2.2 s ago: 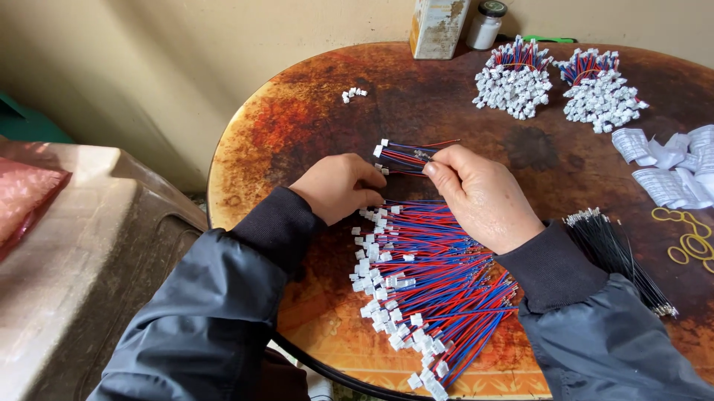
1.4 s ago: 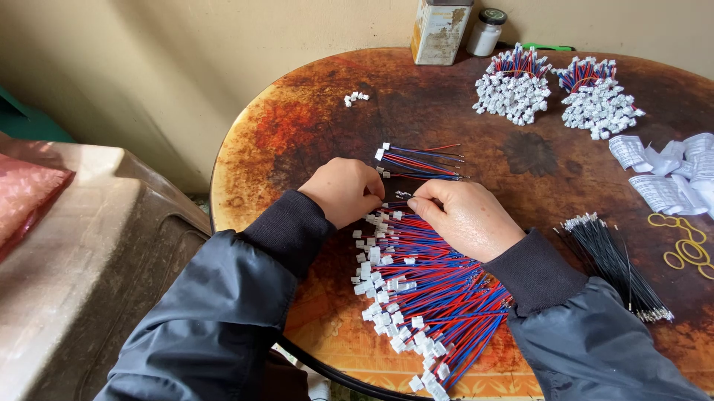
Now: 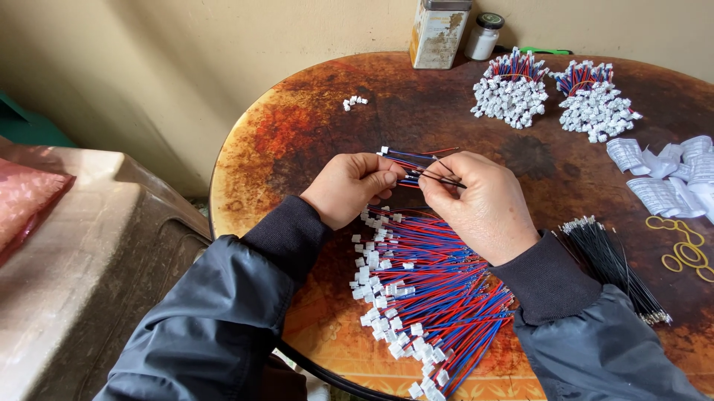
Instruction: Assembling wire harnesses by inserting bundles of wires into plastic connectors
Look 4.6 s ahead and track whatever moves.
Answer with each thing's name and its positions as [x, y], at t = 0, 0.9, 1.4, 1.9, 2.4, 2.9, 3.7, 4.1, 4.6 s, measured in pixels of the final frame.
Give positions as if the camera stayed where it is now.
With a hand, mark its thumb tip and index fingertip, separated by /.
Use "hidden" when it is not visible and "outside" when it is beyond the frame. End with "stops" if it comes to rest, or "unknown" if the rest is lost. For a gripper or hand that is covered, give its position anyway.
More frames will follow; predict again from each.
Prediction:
small bunch of black wires: [442, 177] [443, 176] [440, 177] [449, 144] [425, 172] [421, 187] [446, 174] stops
white connector with red and blue wires: [408, 180] [412, 183] [412, 185] [413, 155] hidden hidden hidden hidden hidden
white connector with red and blue wires: hidden hidden hidden hidden [413, 209] [414, 196] [412, 184] stops
left hand: [395, 175]/[401, 174] [404, 176]/[410, 173] [406, 177]/[413, 175] [390, 161]/[395, 157] [407, 214]/[407, 206] [409, 192]/[411, 186] [404, 181]/[412, 175] stops
right hand: [424, 179]/[427, 179] [422, 181]/[425, 186] [420, 183]/[423, 188] [445, 145]/[446, 159] [430, 179]/[428, 182] [423, 185]/[418, 188] [424, 188]/[425, 189] stops

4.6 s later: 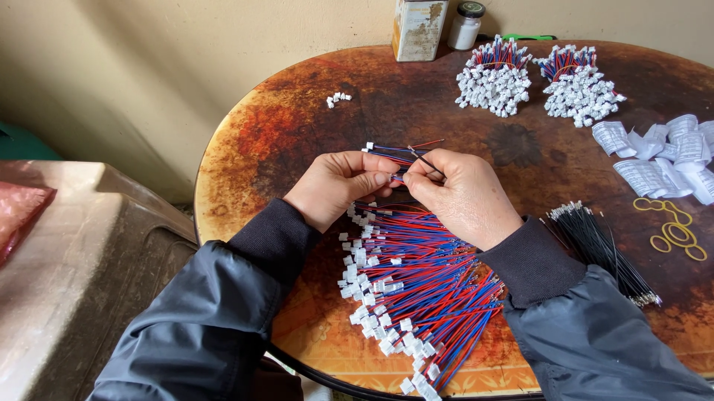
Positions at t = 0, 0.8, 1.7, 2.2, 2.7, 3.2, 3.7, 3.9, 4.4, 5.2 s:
small bunch of black wires: [427, 165] [418, 163] [403, 173] [400, 180] [398, 179] [412, 175] [413, 175] [412, 174] [406, 170] [391, 185]
white connector with red and blue wires: hidden hidden [394, 208] [394, 186] [393, 184] [393, 180] [395, 179] [397, 179] [395, 174] hidden
left hand: [390, 178]/[396, 168] [392, 170]/[400, 164] [377, 207]/[378, 202] [381, 188]/[390, 183] [387, 184]/[393, 184] [383, 176]/[390, 172] [388, 178]/[394, 171] [389, 178]/[393, 171] [392, 172]/[393, 167] [349, 207]/[360, 200]
right hand: [409, 180]/[412, 184] [406, 169]/[406, 175] [406, 180]/[404, 182] [405, 179]/[401, 185] [402, 182]/[398, 187] [402, 181]/[404, 182] [404, 181]/[407, 185] [408, 178]/[407, 186] [403, 175]/[402, 177] [398, 188]/[391, 187]

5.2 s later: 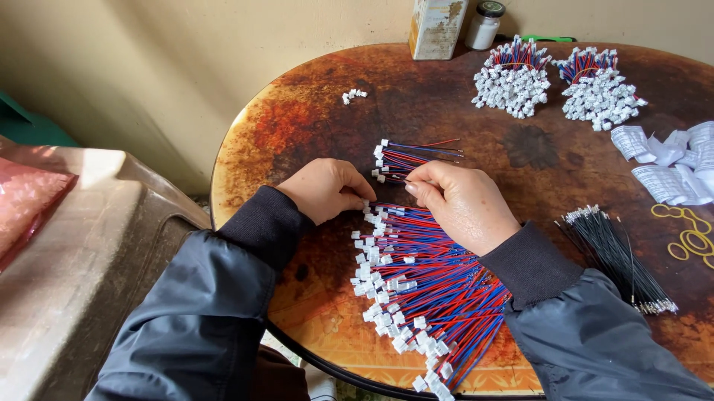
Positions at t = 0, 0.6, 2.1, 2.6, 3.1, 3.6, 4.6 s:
white connector with red and blue wires: [388, 206] [402, 188] [403, 182] [405, 176] hidden hidden hidden
white connector with red and blue wires: hidden hidden hidden hidden [395, 205] [397, 198] [424, 187]
left hand: [364, 203]/[374, 197] [387, 184]/[395, 182] [400, 180]/[404, 175] [399, 175]/[405, 170] [365, 198]/[374, 185] [371, 193]/[375, 187] [395, 180]/[401, 175]
right hand: [414, 185]/[407, 184] [415, 181]/[409, 182] [414, 175]/[416, 182] [416, 176]/[413, 174] [577, 169]/[567, 168] [584, 242]/[628, 245] [673, 202]/[663, 208]

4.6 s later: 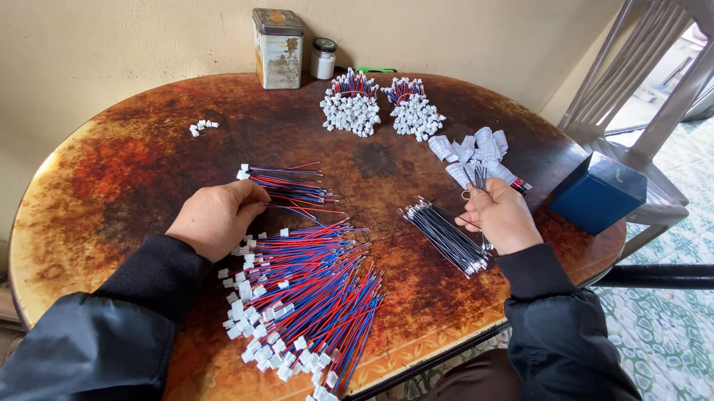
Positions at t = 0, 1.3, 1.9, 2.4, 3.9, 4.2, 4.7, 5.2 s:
thick bunch of black wires: [481, 192] [277, 211] [286, 179] [288, 171] [293, 174] [294, 176] [288, 175] [309, 138]
white connector with red and blue wires: [290, 208] [286, 184] [274, 193] [275, 192] [269, 187] [269, 189] [267, 185] [274, 191]
left hand: [260, 207]/[266, 201] [268, 185]/[272, 183] [256, 182]/[262, 181] [260, 185]/[265, 187] [260, 187]/[264, 179] [263, 186]/[269, 179] [260, 180]/[266, 174] [241, 189]/[244, 183]
right hand: [471, 187]/[467, 193] [291, 214]/[305, 219] [278, 184]/[284, 184] [278, 179]/[282, 183] [280, 180]/[286, 185] [282, 181]/[285, 185] [272, 179]/[277, 184] [302, 141]/[306, 154]

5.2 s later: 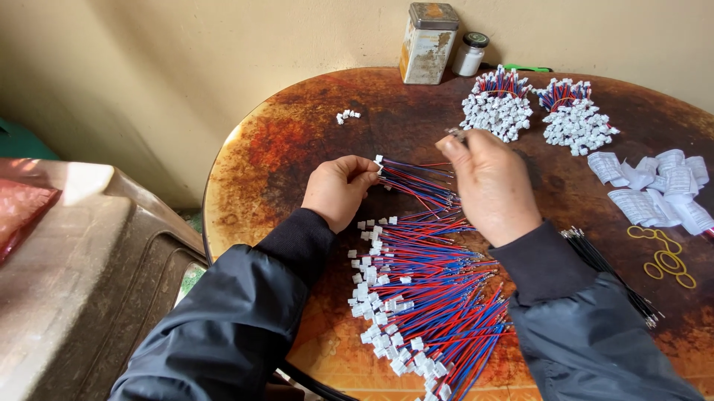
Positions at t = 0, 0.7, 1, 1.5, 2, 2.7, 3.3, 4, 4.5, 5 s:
thick bunch of black wires: [459, 138] [426, 187] [427, 189] [417, 206] [426, 184] [432, 180] [430, 182] [427, 182] [420, 184] [435, 162]
white connector with red and blue wires: hidden [409, 219] [411, 222] [399, 216] [409, 200] [405, 196] [403, 194] [403, 193] stops
left hand: [374, 178]/[377, 172] [398, 223]/[403, 214] [394, 221]/[397, 216] [379, 203]/[391, 201] [392, 192]/[399, 184] [392, 188]/[395, 189] [389, 190]/[397, 185] [391, 192]/[397, 184] [393, 190]/[397, 184] [388, 192]/[390, 172]
right hand: [451, 140]/[450, 154] [415, 190]/[419, 203] [418, 196]/[426, 215] [417, 216]/[425, 215] [420, 193]/[419, 195] [413, 194]/[417, 195] [415, 188]/[420, 196] [414, 188]/[418, 195] [405, 189]/[409, 196] [425, 165]/[433, 194]

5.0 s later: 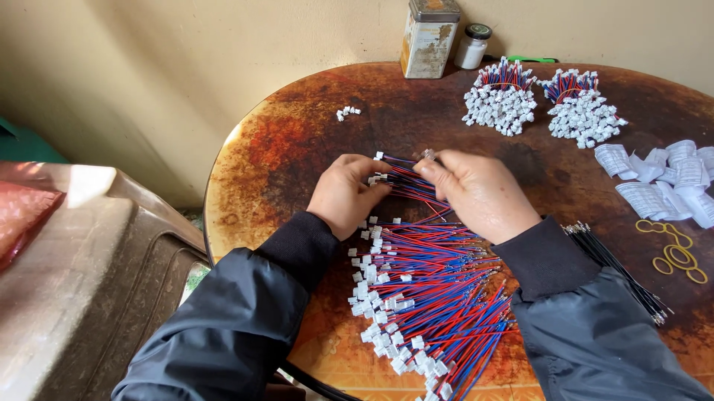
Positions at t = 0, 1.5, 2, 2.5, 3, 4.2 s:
thick bunch of black wires: [433, 158] [432, 183] [430, 177] stops
left hand: [387, 189]/[389, 169] [395, 190]/[400, 186] [388, 185]/[394, 182] stops
right hand: [423, 162]/[432, 191] [417, 194]/[417, 196] [415, 188]/[418, 194] [414, 190]/[417, 194] [415, 190]/[417, 194] [421, 181]/[425, 191]

